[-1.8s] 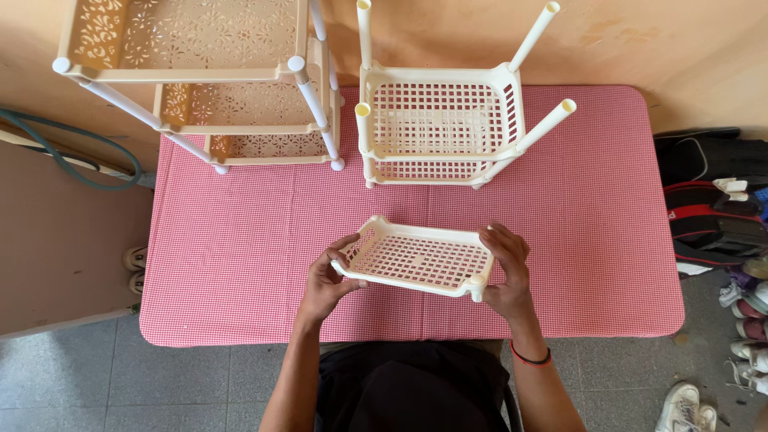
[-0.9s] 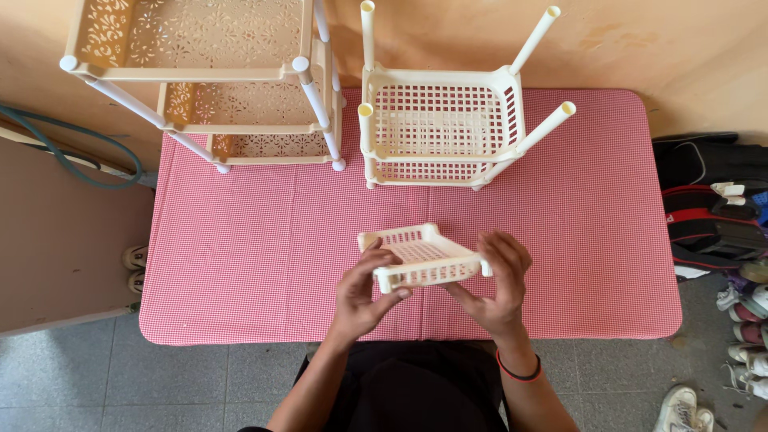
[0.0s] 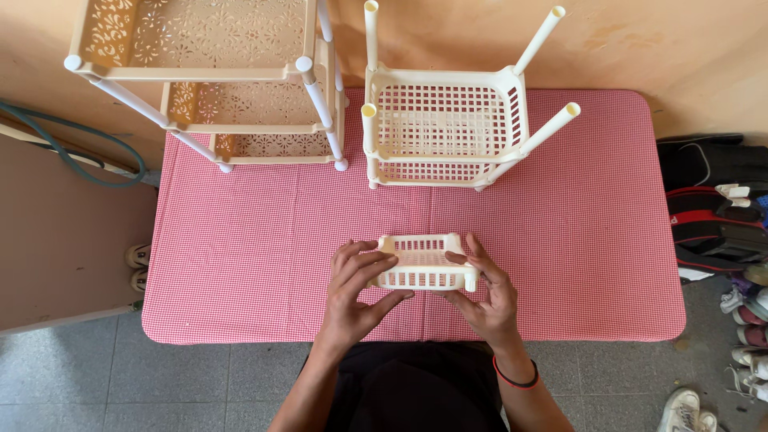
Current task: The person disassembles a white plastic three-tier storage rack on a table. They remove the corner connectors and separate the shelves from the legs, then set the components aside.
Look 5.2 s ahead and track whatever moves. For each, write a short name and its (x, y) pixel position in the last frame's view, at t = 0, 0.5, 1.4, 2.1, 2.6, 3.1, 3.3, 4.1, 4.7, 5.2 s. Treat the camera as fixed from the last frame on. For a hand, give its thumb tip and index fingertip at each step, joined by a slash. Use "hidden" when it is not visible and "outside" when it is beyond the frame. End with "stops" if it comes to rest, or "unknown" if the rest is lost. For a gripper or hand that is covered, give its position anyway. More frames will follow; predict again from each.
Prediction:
white plastic lattice shelf tray: (420, 262) (426, 254) (419, 264) (416, 248) (386, 249) (399, 242) (400, 238) (413, 235) (411, 236) (435, 224)
left hand: (410, 299)/(396, 261) (417, 295)/(425, 263) (364, 289)/(347, 262) (398, 271)/(391, 249) (428, 269)/(436, 246) (408, 286)/(403, 260) (397, 281)/(387, 257) (387, 258)/(371, 223) (386, 260)/(370, 221) (432, 280)/(437, 245)
right hand: (437, 294)/(468, 258) (424, 297)/(449, 260) (470, 278)/(504, 240) (457, 269)/(489, 237) (432, 266)/(456, 231) (449, 252)/(470, 214) (448, 254)/(462, 218) (440, 257)/(458, 218) (442, 258)/(462, 220) (431, 264)/(436, 234)

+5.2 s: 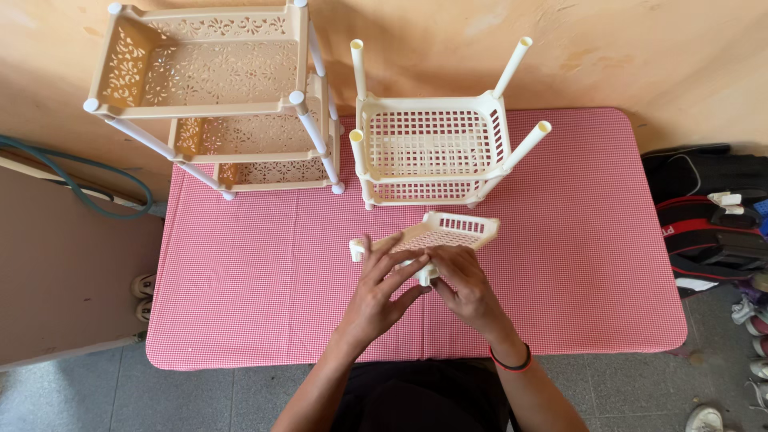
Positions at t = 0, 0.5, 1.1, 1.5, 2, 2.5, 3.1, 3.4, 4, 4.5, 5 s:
white plastic lattice shelf tray: (426, 241) (428, 246) (412, 246) (412, 241) (392, 244) (399, 249) (404, 255) (402, 254) (411, 264) (409, 275) (413, 276)
left hand: (426, 295)/(428, 260) (391, 284)/(382, 257) (363, 271)/(348, 245) (379, 263)/(362, 235) (414, 269)/(418, 246) (407, 275)/(412, 256) (384, 281)/(376, 270) (382, 282)/(369, 260) (382, 261)/(363, 221) (378, 254)/(363, 227) (382, 260)/(358, 232)
right hand: (424, 280)/(427, 251) (448, 260)/(467, 228) (458, 259)/(478, 222) (447, 259)/(471, 222) (429, 266)/(453, 230) (437, 271)/(466, 231) (433, 277)/(453, 235) (435, 274)/(447, 243) (451, 251)/(471, 214) (437, 252)/(445, 224) (431, 251)/(435, 227)

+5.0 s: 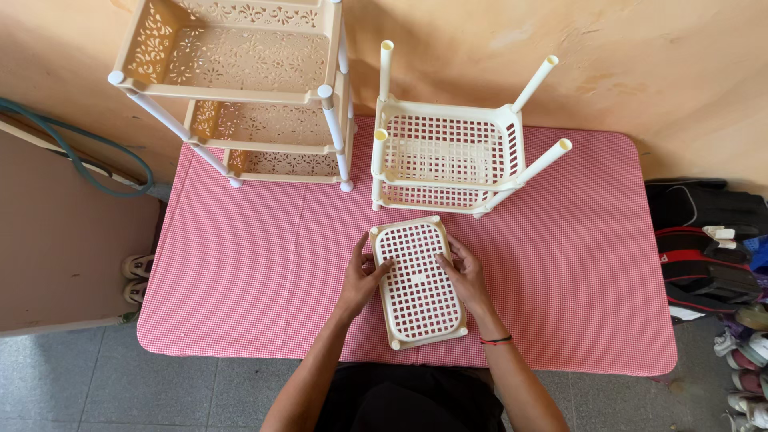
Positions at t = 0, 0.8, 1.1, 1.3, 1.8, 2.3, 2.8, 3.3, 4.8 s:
white plastic lattice shelf tray: (418, 281) (412, 287) (406, 286) (405, 270) (413, 265) (414, 259) (417, 260) (415, 273) (410, 273)
left hand: (389, 262)/(366, 232) (378, 262)/(359, 236) (367, 271)/(343, 250) (366, 272)/(338, 259) (377, 291)/(349, 268) (381, 275)/(353, 241) (384, 277)/(354, 236) (392, 285)/(369, 250) (380, 310)/(374, 280)
right hand: (437, 258)/(443, 235) (462, 299)/(478, 282) (462, 299)/(478, 280) (463, 297)/(476, 277) (463, 268)/(470, 253) (461, 269)/(468, 255) (463, 269)/(468, 255) (462, 262)/(467, 245) (472, 290)/(476, 264)

